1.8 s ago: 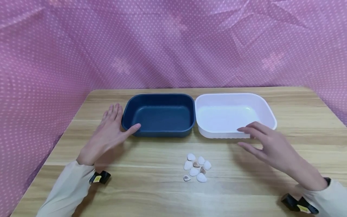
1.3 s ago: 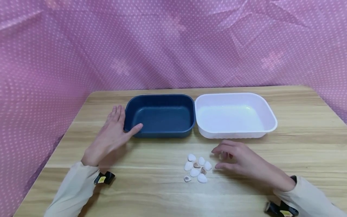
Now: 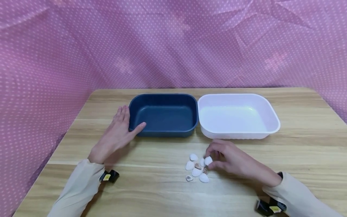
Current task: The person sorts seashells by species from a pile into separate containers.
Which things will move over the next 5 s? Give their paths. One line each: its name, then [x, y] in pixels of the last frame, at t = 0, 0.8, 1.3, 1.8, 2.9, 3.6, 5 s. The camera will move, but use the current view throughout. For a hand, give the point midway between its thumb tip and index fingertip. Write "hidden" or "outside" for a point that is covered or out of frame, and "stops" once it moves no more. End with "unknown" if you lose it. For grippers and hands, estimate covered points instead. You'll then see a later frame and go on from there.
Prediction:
white clam shell: [208, 160] [166, 123] [163, 114] [171, 113] [176, 122] stops
right hand: [203, 162] [165, 123] [161, 114] [170, 113] [192, 126] [195, 132] [198, 181]

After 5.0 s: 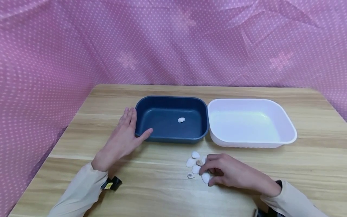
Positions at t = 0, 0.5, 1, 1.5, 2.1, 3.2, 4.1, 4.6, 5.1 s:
white clam shell: [205, 177] [205, 174] [190, 150] [177, 131] [170, 127] [174, 129] stops
white clam shell: [204, 159] [204, 159] [204, 159] [204, 159] [204, 159] [204, 159] [206, 161] [206, 160] [196, 151]
right hand: [200, 179] [200, 176] [186, 152] [174, 132] [167, 127] [185, 140] [204, 160] [204, 159] [194, 150]

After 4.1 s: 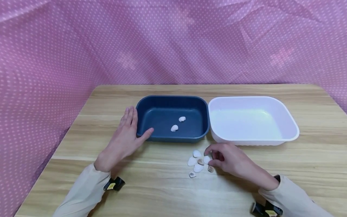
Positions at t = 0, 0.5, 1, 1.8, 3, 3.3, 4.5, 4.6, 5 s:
white clam shell: [207, 159] [207, 159] [196, 150] [166, 127] [162, 129] stops
right hand: [204, 159] [205, 158] [195, 149] [164, 126] [162, 125] [172, 134] [195, 171] stops

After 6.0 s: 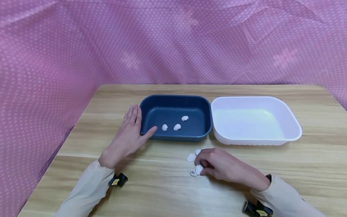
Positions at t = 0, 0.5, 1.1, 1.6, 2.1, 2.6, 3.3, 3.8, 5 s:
white clam shell: [199, 169] [194, 150] [186, 123] [185, 123] [186, 125] stops
right hand: [195, 170] [191, 151] [184, 124] [183, 122] [185, 123] [193, 134] [198, 154] [197, 153] [192, 157]

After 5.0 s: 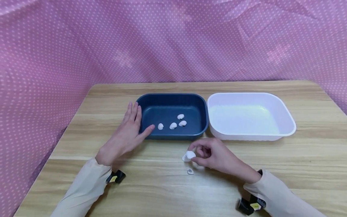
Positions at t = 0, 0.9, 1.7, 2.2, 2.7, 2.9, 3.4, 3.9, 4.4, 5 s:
white clam shell: [191, 155] [169, 120] stops
right hand: [188, 155] [166, 120] [168, 115] [181, 131] [184, 158] [184, 158] [185, 163] stops

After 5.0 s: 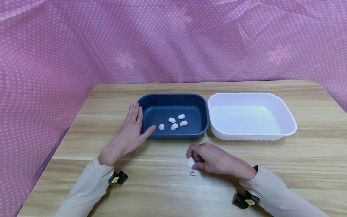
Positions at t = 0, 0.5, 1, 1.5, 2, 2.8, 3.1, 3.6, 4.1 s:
white clam shell: [190, 162] [189, 162] [187, 161] [187, 160] [182, 146] [166, 127] [161, 123] [164, 119] [165, 121]
right hand: [188, 163] [186, 163] [185, 162] [184, 161] [179, 147] [164, 128] [159, 123] [161, 119] [163, 115]

